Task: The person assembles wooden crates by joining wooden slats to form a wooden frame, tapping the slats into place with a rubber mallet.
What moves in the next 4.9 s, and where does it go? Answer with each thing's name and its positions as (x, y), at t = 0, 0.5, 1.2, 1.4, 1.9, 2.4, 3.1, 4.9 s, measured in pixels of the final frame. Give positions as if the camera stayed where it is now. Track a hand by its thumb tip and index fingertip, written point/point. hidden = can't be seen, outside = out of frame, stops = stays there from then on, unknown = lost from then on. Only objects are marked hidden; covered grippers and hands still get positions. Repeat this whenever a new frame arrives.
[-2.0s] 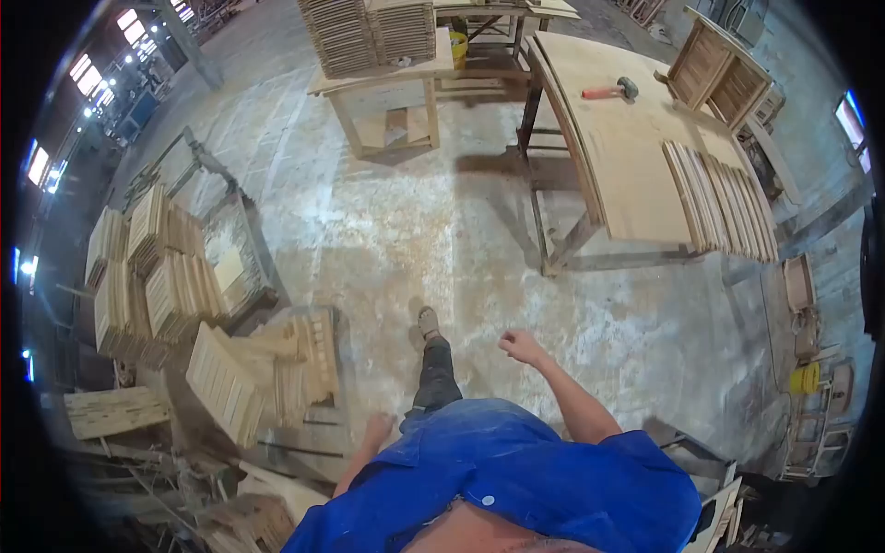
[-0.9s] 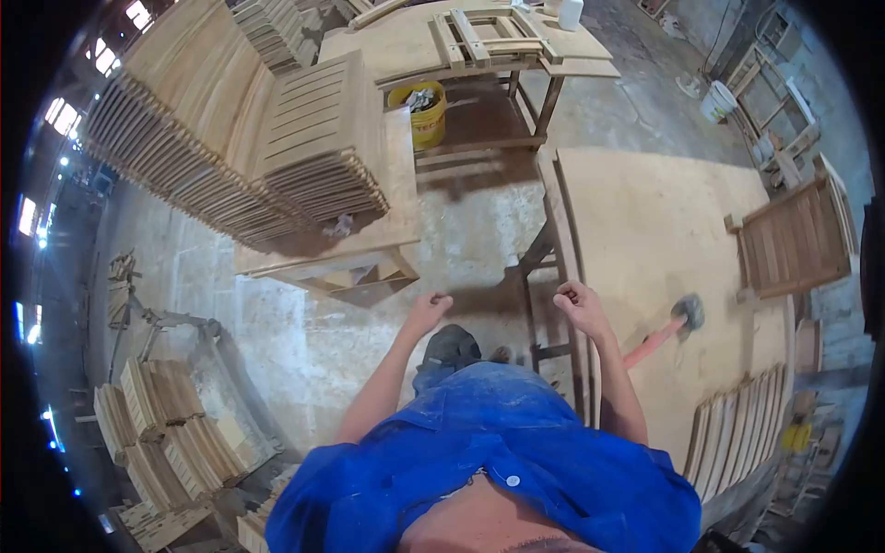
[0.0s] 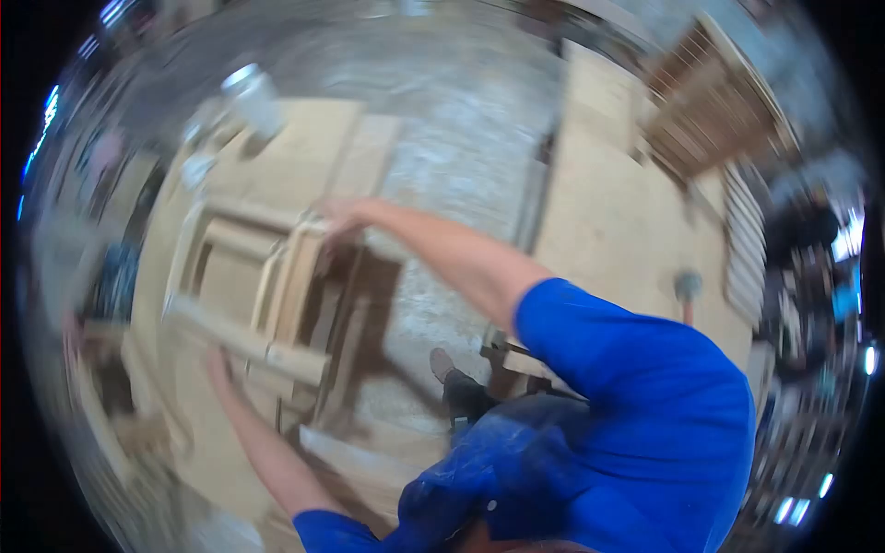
wooden side frame: (252, 283) (408, 300) (652, 315) (663, 319) (676, 334) (674, 327) (671, 318) (671, 318)
wooden side frame: (238, 311) (254, 321) (565, 297) (586, 298) (592, 294) stops
short slatted wooden panel: outside outside outside outside outside outside outside (680, 194)
left hand: (218, 337)/(222, 334) (230, 359)/(226, 358) (543, 293)/(522, 254) (567, 283)/(555, 247) (533, 426)/(495, 407) outside outside (710, 117)/(703, 113)
right hand: (327, 256)/(313, 230) (510, 346)/(503, 289) (677, 387)/(689, 378) (688, 385)/(696, 380) (707, 352)/(712, 332) unknown

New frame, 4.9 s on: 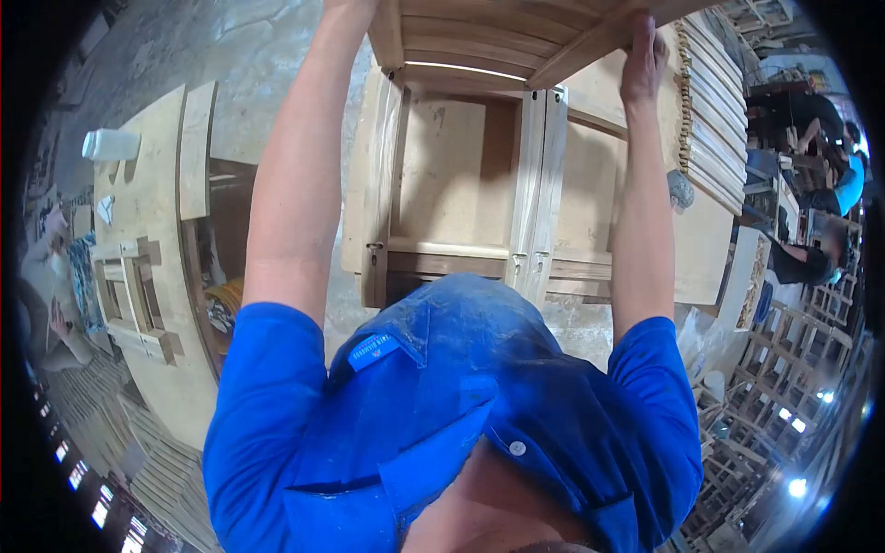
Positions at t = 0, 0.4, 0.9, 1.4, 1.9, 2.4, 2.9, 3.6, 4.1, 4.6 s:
rubber mallet with red handle: (679, 194) (670, 212) (863, 252) (789, 169) (593, 231) (604, 236) stops
short slatted wooden panel: (491, 30) (508, 13) outside (501, 19) (482, 34) stops
curved wooden slat: hidden hidden hidden hidden hidden (727, 198) (733, 236) (735, 239) (281, 46) (375, 33)
curved wooden slat: hidden hidden hidden hidden hidden (731, 192) (733, 244) (711, 300) (727, 290) (698, 156)
left hand: outside outside outside outside (398, 106)/(351, 72) (468, 227)/(436, 197) (647, 235)/(639, 210) (654, 281)/(651, 264) (368, 61)/(356, 59) (402, 60)/(379, 44)
right hand: (649, 23)/(634, 21) (672, 202)/(665, 215) (838, 197)/(847, 180) (725, 69)/(737, 43) (594, 218)/(596, 232) (695, 168)/(701, 189) (690, 236)/(689, 239) (704, 356)/(703, 352) (732, 289)/(730, 292) (709, 145)/(709, 149)

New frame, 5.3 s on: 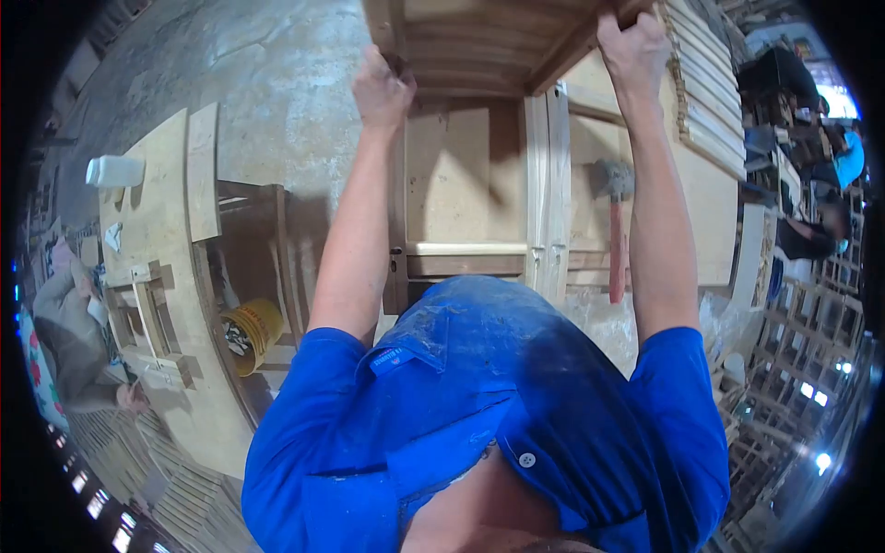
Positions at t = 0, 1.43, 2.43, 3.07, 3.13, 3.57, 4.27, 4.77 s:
long slatted wooden panel: hidden hidden outside hidden hidden hidden (606, 380) (529, 339)
curved wooden slat: (383, 30) outside stops
left hand: (407, 70)/(388, 55) (345, 199)/(326, 193) outside outside outside outside (670, 421)/(632, 453) (389, 482)/(244, 388)

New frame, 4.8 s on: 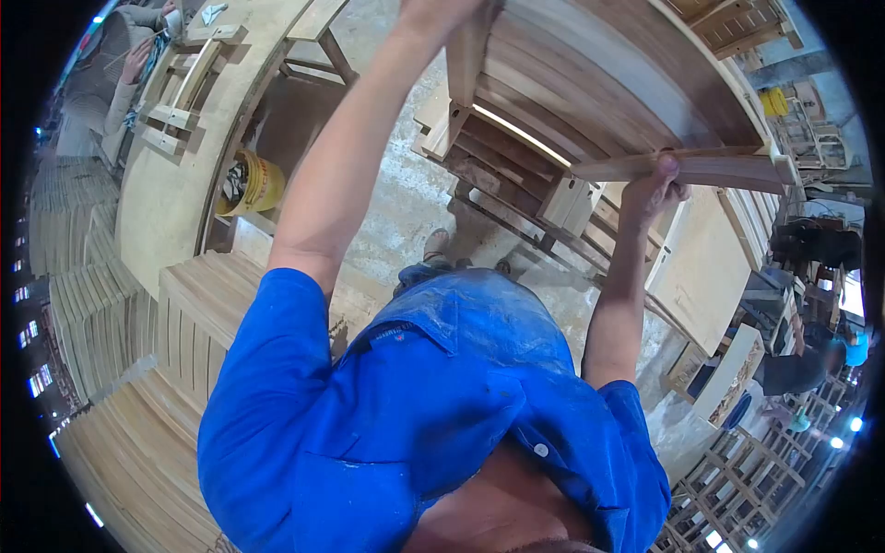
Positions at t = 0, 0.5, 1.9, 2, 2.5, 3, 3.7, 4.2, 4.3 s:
rubber mallet with red handle: (649, 202) (649, 202) (822, 272) (812, 310) (652, 229) (698, 231) stops
curved wooden slat: hidden hidden hidden hidden (758, 239) (755, 235) (734, 287) (790, 248) (797, 229)
curved wooden slat: hidden hidden hidden hidden (763, 233) (765, 232) (748, 298) (744, 324) (748, 322)
left hand: outside outside outside outside (565, 172)/(535, 114) (605, 261)/(614, 228) (713, 287)/(702, 284) (737, 281)/(734, 260) (727, 263)/(735, 244)
right hand: (667, 155)/(658, 154) (684, 166)/(672, 156) (797, 245)/(828, 211) (788, 275)/(816, 269) (640, 204)/(639, 221) (740, 192)/(729, 214) (703, 306)/(699, 297) (735, 378)/(735, 378) (750, 367)/(747, 369)

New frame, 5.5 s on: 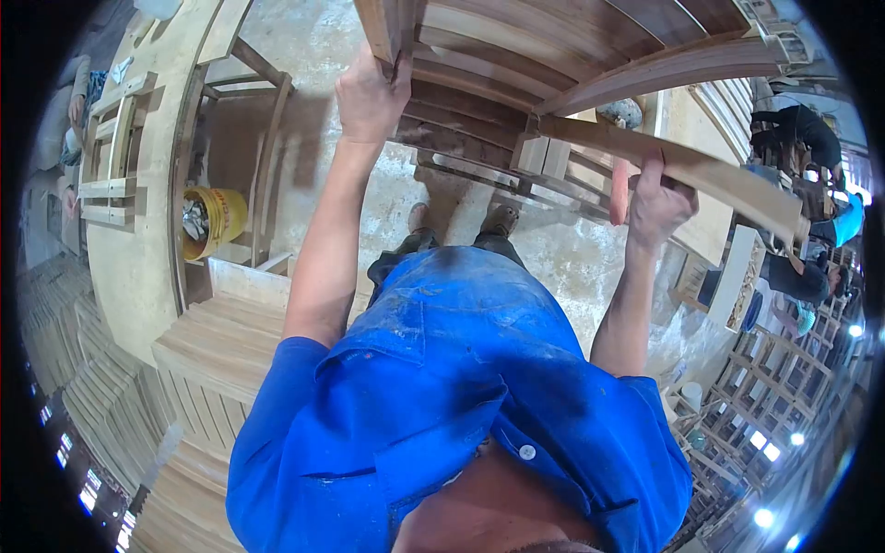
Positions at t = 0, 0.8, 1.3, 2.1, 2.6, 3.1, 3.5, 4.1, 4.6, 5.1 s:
rubber mallet with red handle: (621, 169) (621, 169) (621, 169) (621, 169) (621, 169) (633, 153) (718, 188) (801, 209) stops
wooden side frame: (597, 166) (597, 166) (597, 166) (597, 166) (597, 166) (597, 166) (604, 107) (698, 86) outside outside
curved wooden slat: (380, 28) outside outside outside outside outside outside outside hidden hidden
curved wooden slat: (678, 163) (723, 118) (723, 118) (688, 77) (667, 76) stops

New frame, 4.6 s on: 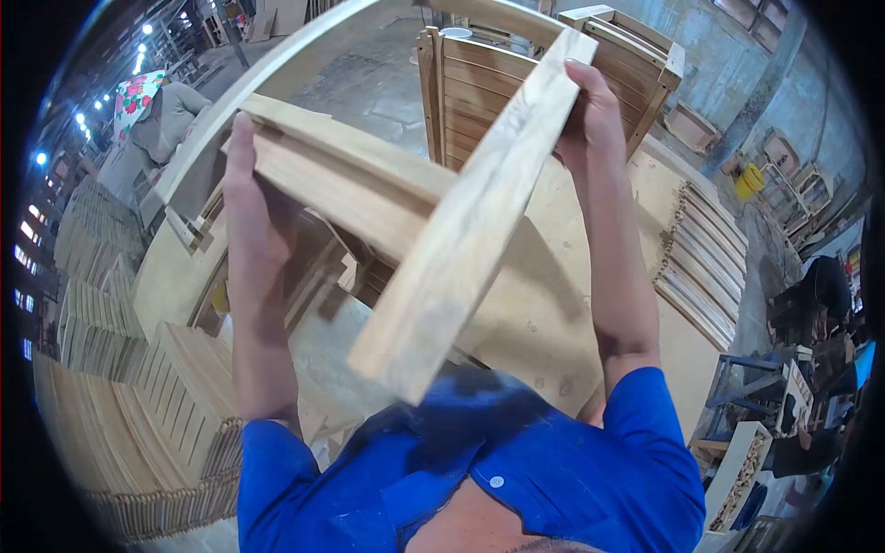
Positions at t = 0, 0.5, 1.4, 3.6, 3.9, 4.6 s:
rubber mallet with red handle: (592, 408) (592, 408) (592, 408) hidden (609, 54) outside
wooden side frame: (394, 166) (399, 144) (420, 161) hidden (403, 142) (445, 138)
left hand: (240, 119)/(274, 109) (298, 104)/(332, 114) (531, 37)/(547, 15) unknown
right hand: (568, 64)/(549, 66) (550, 62)/(536, 73) (553, 92)/(565, 99) unknown

